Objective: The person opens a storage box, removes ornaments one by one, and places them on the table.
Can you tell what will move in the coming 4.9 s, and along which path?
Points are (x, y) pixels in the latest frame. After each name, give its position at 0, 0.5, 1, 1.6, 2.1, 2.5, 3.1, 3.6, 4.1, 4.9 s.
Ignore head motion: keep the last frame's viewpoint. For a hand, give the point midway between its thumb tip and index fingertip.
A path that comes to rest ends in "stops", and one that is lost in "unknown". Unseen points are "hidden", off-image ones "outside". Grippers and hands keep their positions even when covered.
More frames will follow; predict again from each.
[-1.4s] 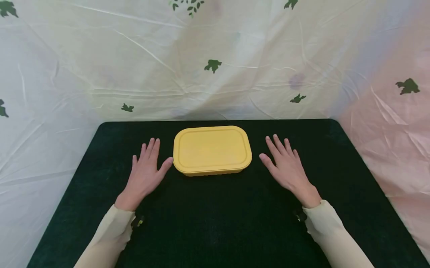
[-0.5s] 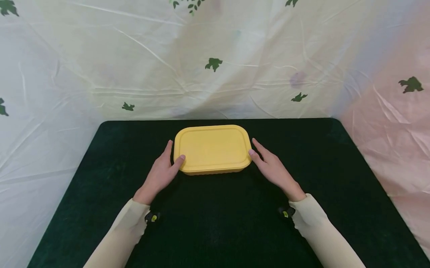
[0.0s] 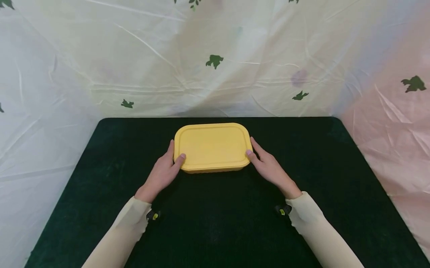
yellow box lid: (213, 146) (213, 145) (212, 145) (225, 142) (242, 142) (260, 143) (284, 144) (297, 145) (306, 147) (299, 149)
left hand: (179, 146) (179, 145) (180, 145) (187, 143) (203, 144) (223, 144) (249, 144) (263, 143) (272, 145) (268, 148)
right hand: (250, 143) (249, 143) (249, 143) (265, 139) (282, 138) (302, 139) (325, 142) (336, 142) (345, 146) (334, 147)

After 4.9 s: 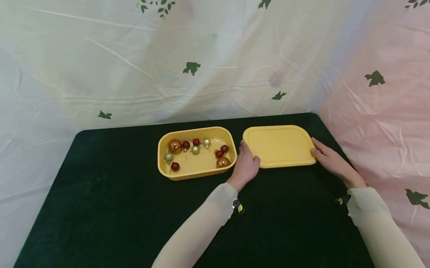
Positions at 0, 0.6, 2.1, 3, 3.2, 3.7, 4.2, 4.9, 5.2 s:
left hand: (250, 147) (252, 150) (229, 148) (174, 152) (167, 153) (163, 155) stops
right hand: (312, 142) (307, 147) (294, 144) (257, 149) (247, 150) (222, 151) (196, 156) (178, 156) (173, 159)

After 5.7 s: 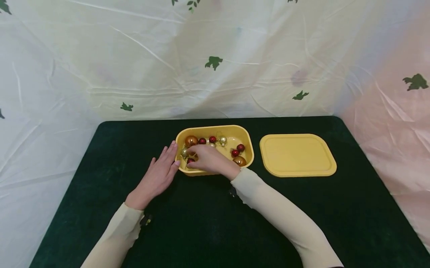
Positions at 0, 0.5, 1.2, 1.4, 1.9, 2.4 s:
small red ball ornament: (190, 162) (190, 162) (198, 157) (202, 157) (216, 161) (231, 166)
right hand: (186, 159) (187, 162) (197, 157) (201, 157) (215, 161) (230, 166)

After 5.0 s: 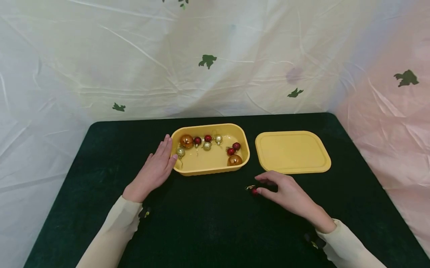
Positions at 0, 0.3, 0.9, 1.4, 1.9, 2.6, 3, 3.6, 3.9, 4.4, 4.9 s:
right hand: (257, 185) (256, 174) (239, 157) (223, 148) (213, 145) (205, 142) (204, 144) (206, 148) (207, 148) (207, 145) (210, 144)

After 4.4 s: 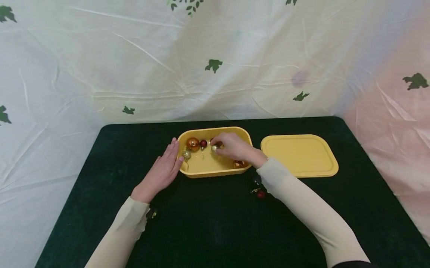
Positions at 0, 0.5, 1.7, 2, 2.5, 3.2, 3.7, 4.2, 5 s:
small gold ball ornament: (214, 149) (217, 147) (245, 157) (256, 164) (268, 174) (272, 187) (269, 191) stops
right hand: (213, 148) (216, 147) (244, 157) (254, 164) (266, 174) (271, 187) (269, 190) (269, 192) (273, 174)

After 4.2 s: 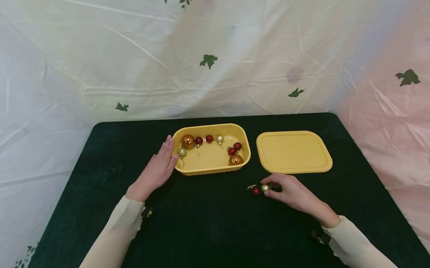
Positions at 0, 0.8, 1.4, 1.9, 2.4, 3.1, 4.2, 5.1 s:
right hand: (264, 189) (269, 171) (246, 154) (228, 142) (219, 138) (216, 138) (217, 144) (221, 137)

